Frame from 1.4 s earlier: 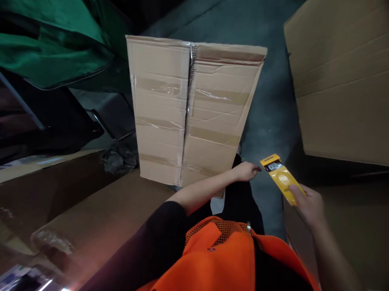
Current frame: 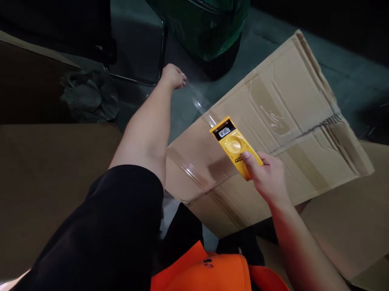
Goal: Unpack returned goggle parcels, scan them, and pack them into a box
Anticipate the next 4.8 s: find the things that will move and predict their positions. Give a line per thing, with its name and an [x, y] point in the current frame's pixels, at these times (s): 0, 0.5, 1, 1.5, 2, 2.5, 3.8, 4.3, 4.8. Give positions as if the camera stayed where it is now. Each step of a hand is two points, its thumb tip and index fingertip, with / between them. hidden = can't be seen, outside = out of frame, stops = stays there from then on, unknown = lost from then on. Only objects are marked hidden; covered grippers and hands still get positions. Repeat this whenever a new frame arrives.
yellow tape dispenser: [235, 147] [233, 145] [235, 149] [282, 211] [304, 243] [298, 240] hidden [287, 220] [378, 289]
left hand: [185, 74]/[184, 81] [205, 115]/[200, 107] unknown
right hand: [244, 153]/[256, 174] [240, 150]/[248, 168] [242, 155]/[253, 171] [292, 221]/[298, 236] [316, 256]/[314, 264] [309, 252]/[303, 253] unknown

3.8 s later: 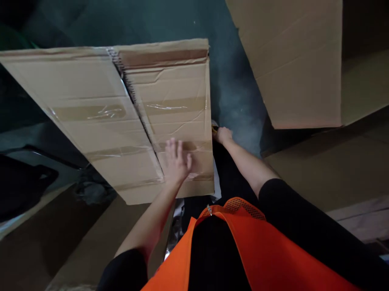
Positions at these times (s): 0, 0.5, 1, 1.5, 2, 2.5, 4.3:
yellow tape dispenser: hidden [244, 140] [234, 170] [171, 152] [94, 123] [118, 117] [216, 106]

